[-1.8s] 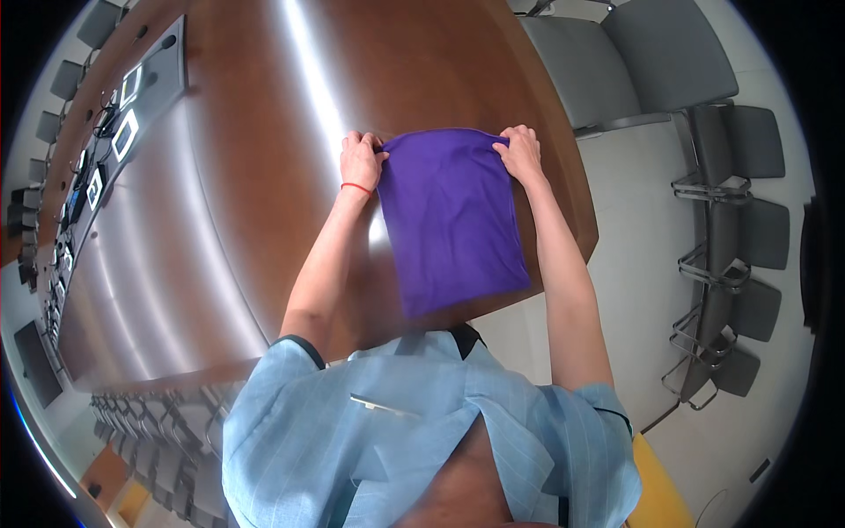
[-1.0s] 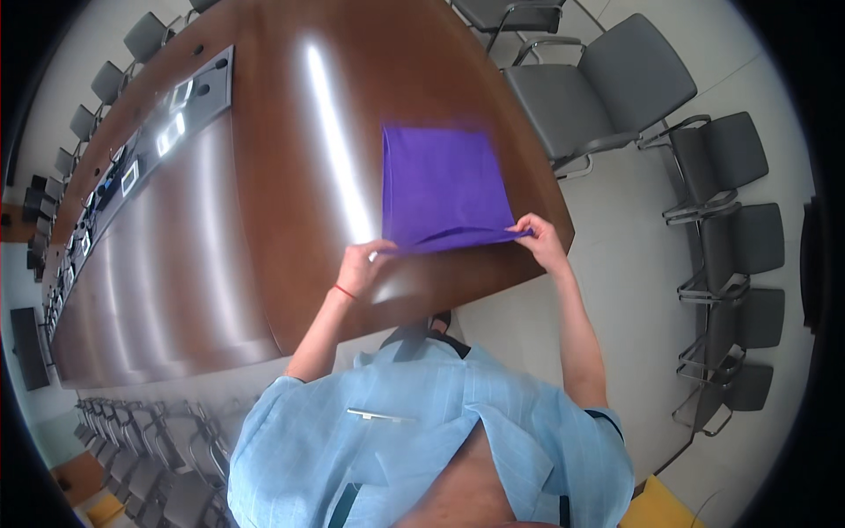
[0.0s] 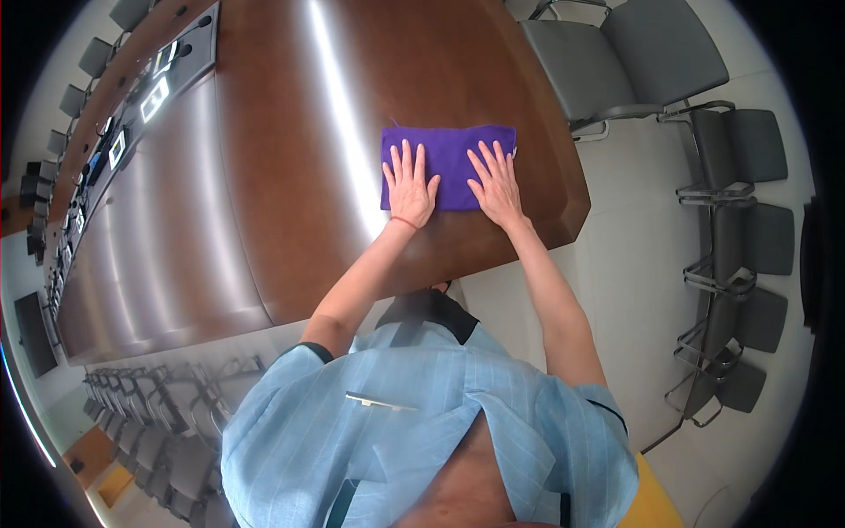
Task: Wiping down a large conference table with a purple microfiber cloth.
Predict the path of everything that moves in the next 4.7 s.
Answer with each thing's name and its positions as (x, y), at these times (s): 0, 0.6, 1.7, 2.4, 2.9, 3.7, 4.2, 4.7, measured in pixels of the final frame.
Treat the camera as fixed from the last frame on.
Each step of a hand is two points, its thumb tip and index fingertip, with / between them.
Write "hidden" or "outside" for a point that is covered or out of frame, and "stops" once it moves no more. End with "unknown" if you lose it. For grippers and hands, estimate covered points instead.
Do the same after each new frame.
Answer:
purple microfiber cloth: (449, 168) (480, 197) (449, 62) outside (469, 66) (528, 209) (475, 68) outside
left hand: (434, 176)/(418, 146) (483, 209)/(468, 177) (455, 63)/(443, 41) outside (478, 70)/(467, 47) (545, 220)/(541, 191) (496, 70)/(485, 47) outside
right hand: (471, 180)/(474, 152) (503, 199)/(506, 170) (456, 58)/(461, 34) outside (479, 66)/(483, 41) (545, 208)/(558, 177) (493, 63)/(500, 40) outside

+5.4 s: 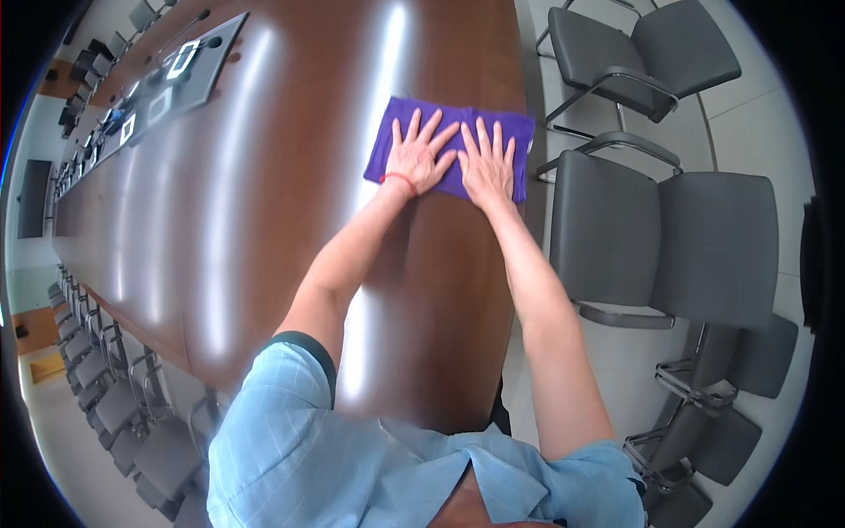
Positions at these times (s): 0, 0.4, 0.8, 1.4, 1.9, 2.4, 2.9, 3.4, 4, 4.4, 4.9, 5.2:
purple microfiber cloth: (450, 149) (373, 334) (345, 296) (337, 81) (336, 75) (300, 241) (300, 383) (267, 321) (257, 110) (306, 75) (248, 162) (239, 264)
left hand: (454, 155)/(456, 124) (374, 344)/(373, 313) (338, 305)/(336, 274) (335, 82)/(339, 60) (337, 73)/(341, 53) (299, 245)/(299, 216) (298, 391)/(294, 371) (265, 327)/(263, 302) (257, 105)/(261, 84) (265, 69)/(270, 51) (245, 158)/(247, 136) (239, 263)/(236, 239)
right hand: (461, 154)/(465, 123) (378, 346)/(382, 315) (344, 306)/(345, 271) (338, 83)/(350, 59) unknown

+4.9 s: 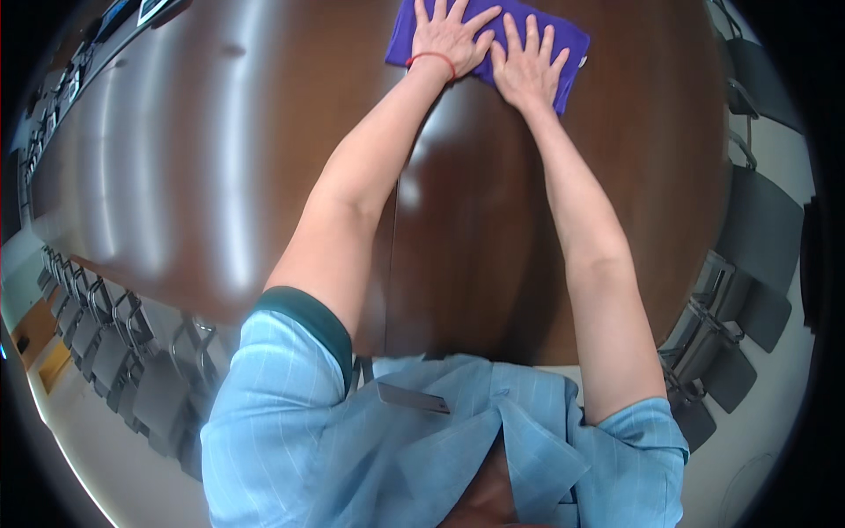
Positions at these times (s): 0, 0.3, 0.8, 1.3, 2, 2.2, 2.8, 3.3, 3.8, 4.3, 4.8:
purple microfiber cloth: (488, 40) (467, 178) (439, 300) (435, 284) (399, 10) outside (360, 119) (352, 281) (346, 278) (306, 83) outside
left hand: (490, 34)/(495, 7) (465, 176)/(473, 143) (430, 302)/(432, 277) (423, 281)/(427, 254) (395, 3)/outside outside (355, 118)/(358, 86) (345, 282)/(344, 257) (339, 276)/(338, 251) (301, 80)/(304, 52) outside
right hand: (495, 45)/(511, 15) (466, 186)/(482, 151) (433, 311)/(442, 282) (427, 288)/(436, 256) (401, 12)/outside outside (360, 126)/(365, 88) unknown

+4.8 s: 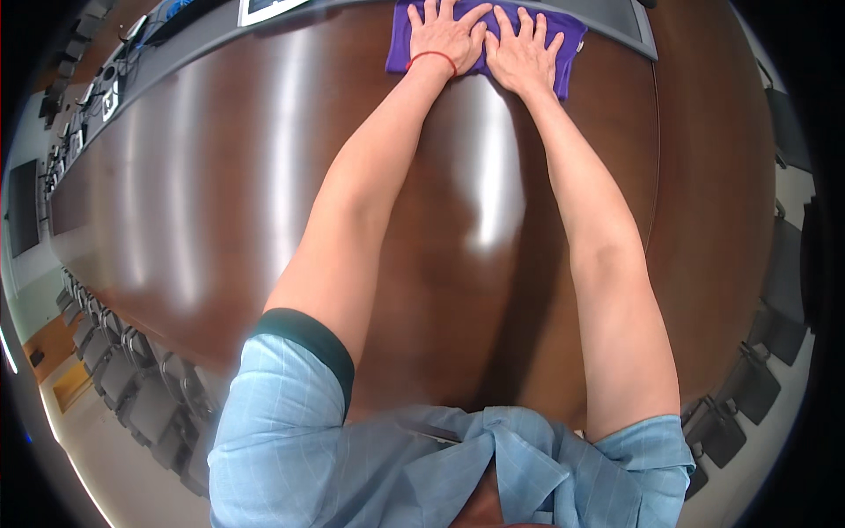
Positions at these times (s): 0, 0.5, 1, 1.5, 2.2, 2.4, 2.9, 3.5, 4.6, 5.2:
purple microfiber cloth: (486, 40) (471, 150) (436, 348) (427, 369) (366, 145) (356, 70) (355, 60) (328, 320) (302, 279) (277, 81)
left hand: (482, 30)/(483, 6) (473, 148)/(476, 112) (433, 350)/(433, 326) (422, 371)/(421, 350) (361, 142)/(360, 110) (350, 65)/(351, 38) (355, 55)/(358, 29) (325, 321)/(321, 296) (297, 279)/(294, 252) (271, 77)/(274, 52)
right hand: (488, 35)/(500, 7) (475, 156)/(489, 118) (436, 358)/(444, 332) (425, 377)/(429, 356) (365, 151)/(372, 112) (356, 72)/(364, 39) (360, 64)/(372, 30) (329, 328)/(329, 301) (300, 286)/(300, 257) (276, 80)/(284, 49)

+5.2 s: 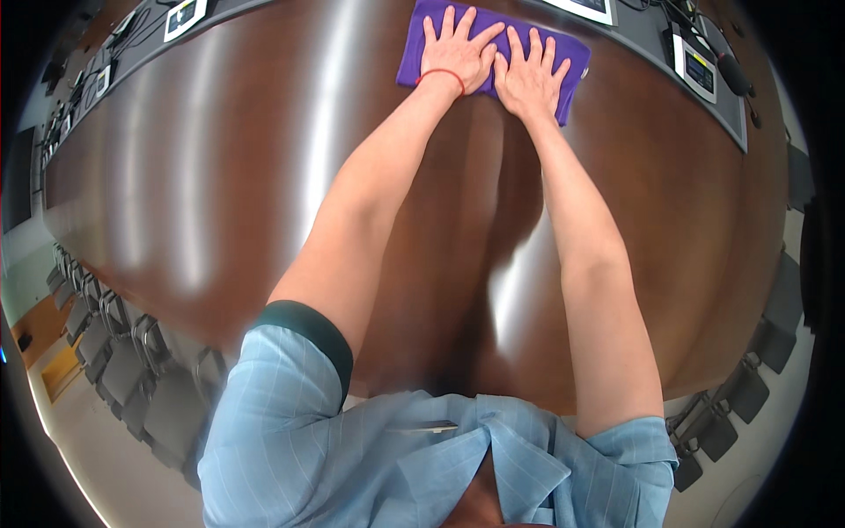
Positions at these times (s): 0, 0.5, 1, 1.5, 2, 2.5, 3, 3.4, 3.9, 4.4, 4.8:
purple microfiber cloth: (494, 57) (497, 41) (492, 211) (472, 347) (485, 356) (521, 270) (567, 92) (582, 50) (552, 167) (465, 332) (419, 345)
left hand: (492, 49)/(499, 24) (498, 35)/(500, 11) (492, 212)/(501, 181) unknown
right hand: (495, 56)/(512, 27) (505, 40)/(520, 14) (495, 216)/(513, 182) (468, 352)/(484, 331) (483, 361)/(499, 343) (523, 273)/(541, 243) (571, 87)/(583, 60) (590, 48)/(598, 24) (566, 168)/(584, 137) (469, 336)/(484, 310) (418, 353)/(419, 330)

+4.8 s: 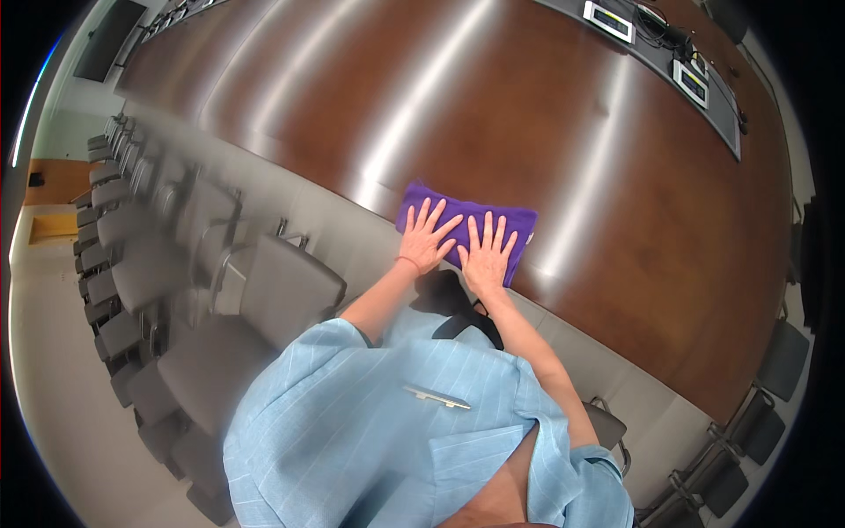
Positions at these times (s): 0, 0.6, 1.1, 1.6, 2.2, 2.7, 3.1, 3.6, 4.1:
purple microfiber cloth: (465, 236) (428, 195) (453, 109) (495, 23) (490, 45) (426, 151) (392, 202) (389, 196) (429, 159)
right hand: (460, 247)/(472, 217) (427, 209)/(443, 179) (452, 115)/(467, 92) (497, 26)/(510, 14) (489, 48)/(503, 33) (423, 161)/(442, 136) unknown

